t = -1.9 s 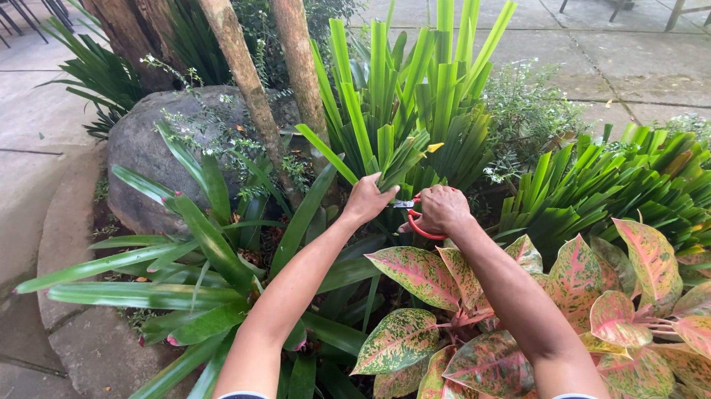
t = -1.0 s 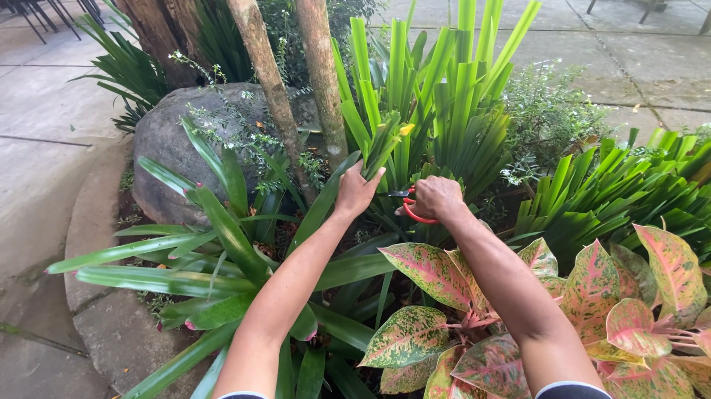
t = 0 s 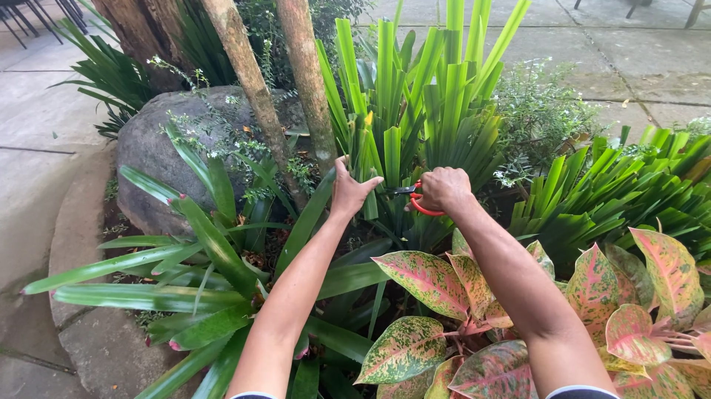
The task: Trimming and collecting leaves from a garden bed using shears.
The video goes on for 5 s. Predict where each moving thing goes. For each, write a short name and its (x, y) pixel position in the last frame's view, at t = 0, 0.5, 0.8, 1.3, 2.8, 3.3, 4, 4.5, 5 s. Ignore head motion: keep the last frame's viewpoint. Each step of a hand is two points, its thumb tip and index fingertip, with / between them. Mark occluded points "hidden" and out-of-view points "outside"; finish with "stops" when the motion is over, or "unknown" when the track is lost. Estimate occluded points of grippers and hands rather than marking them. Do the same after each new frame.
red-handled shears: (416, 196) (411, 199) (422, 181) (397, 187) (438, 161) (497, 180) (445, 243) (443, 240) (443, 248)
bunch of cut green leaves: (361, 155) (362, 162) (336, 153) (357, 144) (352, 135) (350, 145) (381, 200) (387, 204) (389, 218)
left hand: (379, 177)/(351, 159) (376, 182)/(369, 176) (354, 174)/(346, 164) (374, 166)/(363, 155) (364, 153)/(358, 148) (371, 164)/(362, 167) (381, 231)/(380, 230) (391, 239)/(386, 243) (393, 260)/(380, 255)
right hand: (405, 213)/(437, 197) (406, 213)/(430, 198) (416, 197)/(444, 187) (407, 180)/(413, 179) (423, 169)/(441, 166) (476, 183)/(496, 192) (434, 264)/(451, 257) (428, 248)/(452, 255) (430, 253)/(438, 256)

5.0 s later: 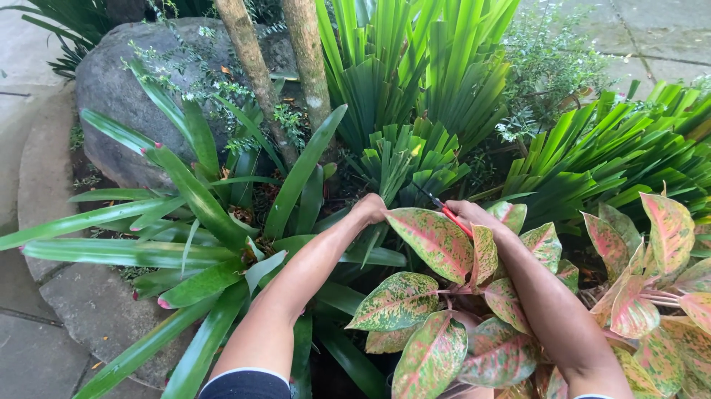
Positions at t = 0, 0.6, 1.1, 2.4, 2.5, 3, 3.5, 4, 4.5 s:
red-handled shears: (449, 213) (426, 188) (423, 191) (473, 151) (483, 149) (641, 84) (604, 34) (490, 44) (418, 72)
bunch of cut green leaves: (393, 177) (389, 155) (392, 150) (331, 110) (320, 103) (288, 21) (333, 23) outside outside
left hand: (394, 220)/(380, 215) (377, 192)/(376, 196) (378, 185)/(379, 189) (364, 136)/(368, 135) (357, 126)/(360, 131) (341, 46)/(339, 77) (379, 35)/(365, 67) outside (434, 7)/outside
right hand: (435, 217)/(442, 220) (431, 195)/(435, 185) (414, 217)/(433, 187) (458, 135)/(459, 157) (466, 131)/(465, 154) (616, 57)/(605, 98) (572, 26)/(595, 57) (471, 32)/(492, 58) (407, 64)/(433, 67)

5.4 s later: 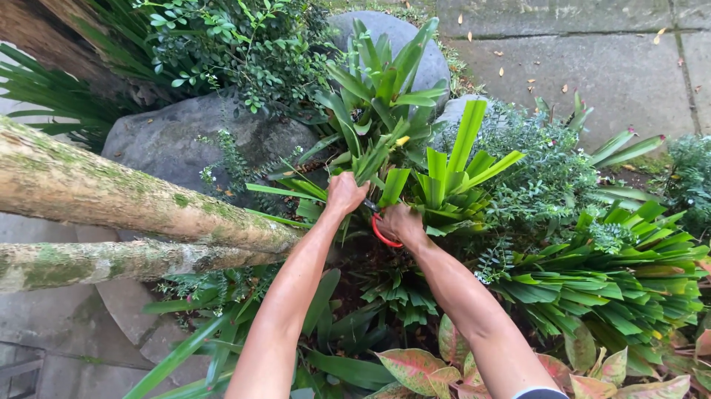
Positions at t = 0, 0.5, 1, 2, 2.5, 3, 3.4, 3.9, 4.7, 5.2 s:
red-handled shears: (377, 221) (401, 238) (396, 225) (394, 224) (414, 255) (410, 242) (413, 242) (407, 233) (414, 259) (366, 226)
bunch of cut green leaves: (372, 161) (319, 146) (369, 148) (368, 139) (368, 150) (393, 183) (396, 175) (399, 173) (337, 216) (307, 237)
left hand: (369, 182)/(355, 183) (332, 169)/(323, 163) (379, 183)/(360, 160) (369, 166)/(366, 160) (370, 176)/(363, 164) (375, 216)/(377, 186) (397, 198)/(400, 180) (402, 191)/(403, 179) (359, 239)/(354, 247) (330, 249)/(315, 243)
right hand: (379, 227)/(390, 225) (380, 235)/(399, 219) (380, 226)/(416, 226) (399, 213)/(409, 220) (398, 251)/(416, 247) (398, 242)/(427, 218) (402, 245)/(430, 222) (393, 232)/(423, 208) (395, 256)/(415, 255) (355, 241)/(374, 213)

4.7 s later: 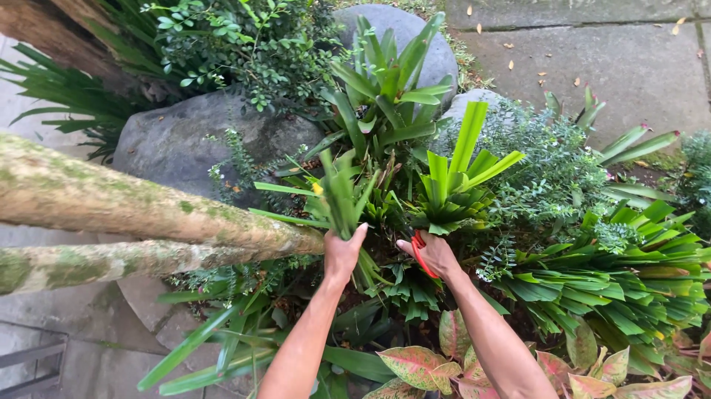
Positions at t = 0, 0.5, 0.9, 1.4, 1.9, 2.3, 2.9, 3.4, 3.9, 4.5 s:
red-handled shears: (419, 247) (371, 215) (393, 224) (357, 219) (474, 130) (378, 208) (376, 209) (362, 223) (371, 223) (378, 221)
bunch of cut green leaves: (342, 205) (313, 225) (310, 196) (311, 196) (309, 199) (308, 199) (320, 185) (318, 182) (303, 188) (314, 239)
left hand: (363, 228)/(359, 235) (335, 237)/(320, 231) (332, 206)/(304, 202) (331, 209)/(328, 209) (327, 211)/(326, 211) (322, 208)/(317, 203) (337, 197)/(325, 189) (331, 195)/(330, 195) (321, 196)/(323, 197) (337, 253)/(337, 260)
right hand: (399, 244)/(420, 244) (359, 230)/(379, 202) (384, 232)/(411, 230) (353, 228)/(368, 220) (439, 126)/(445, 135) (366, 227)/(390, 201) (379, 237)/(386, 192) (373, 221)/(375, 216) (380, 217)/(383, 206) (364, 231)/(392, 225)

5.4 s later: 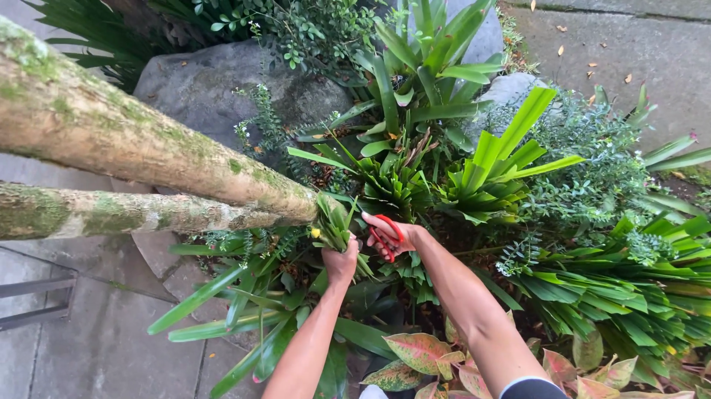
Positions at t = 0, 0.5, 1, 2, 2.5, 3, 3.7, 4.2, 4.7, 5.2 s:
red-handled shears: (382, 228) (388, 218) (389, 221) (381, 207) (396, 206) (388, 145) (391, 169) (395, 170) (369, 181) (423, 203)
bunch of cut green leaves: (334, 227) (342, 185) (336, 167) (335, 174) (327, 170) (327, 165) (324, 149) (325, 147) (329, 140) (302, 115)
left hand: (353, 236)/(354, 237) (365, 206)/(335, 180) (351, 174)/(347, 175) (353, 192)/(348, 186) (352, 189)/(349, 186) (348, 169)/(329, 166) (344, 160)/(326, 153) (346, 159)/(337, 150) (348, 158)/(341, 151) (330, 131)/(325, 130)
right hand: (365, 215)/(372, 246) (378, 190)/(374, 218) (373, 191)/(370, 225) (383, 214)/(393, 192) (382, 213)/(403, 211) (380, 156)/(403, 140) (383, 188)/(400, 157) (406, 184)/(410, 154) (377, 182)/(380, 170) (407, 198)/(423, 209)

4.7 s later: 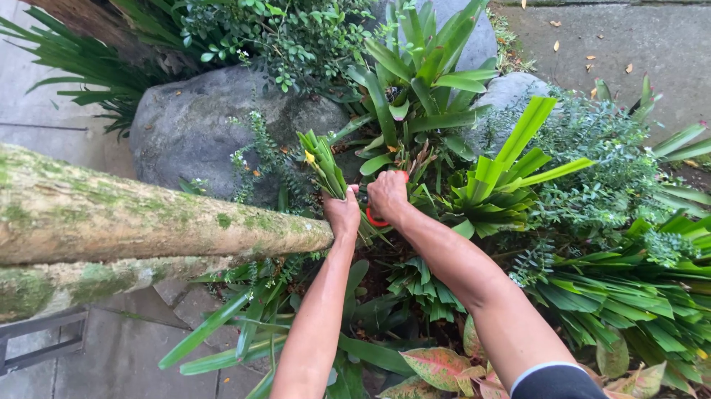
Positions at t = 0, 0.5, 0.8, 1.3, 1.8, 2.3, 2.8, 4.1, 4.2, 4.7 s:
red-handled shears: (371, 208) (429, 236) (470, 306) (522, 288) (507, 259) (491, 240) (479, 242) (496, 224) (505, 226) (481, 214)
bunch of cut green leaves: (328, 171) (296, 156) (321, 172) (431, 232) (450, 207) (447, 197) (427, 170) (462, 174) (455, 169) (456, 168)
left hand: (348, 188)/(340, 181) (326, 170)/(321, 169) (356, 194)/(352, 206) (455, 260)/(432, 237) (470, 228)/(447, 212) (466, 220)/(454, 210) (445, 192)/(413, 185) (478, 195)/(471, 178) (469, 191)/(462, 180) (470, 190)/(455, 183)
right hand: (380, 210)/(382, 196) (411, 233)/(429, 241) (453, 307)/(473, 317) (497, 305)/(538, 282) (518, 254)/(530, 252) (500, 236)/(507, 226) (490, 230)/(495, 233) (515, 213)/(521, 212) (525, 213)/(530, 212) (489, 201)/(496, 197)

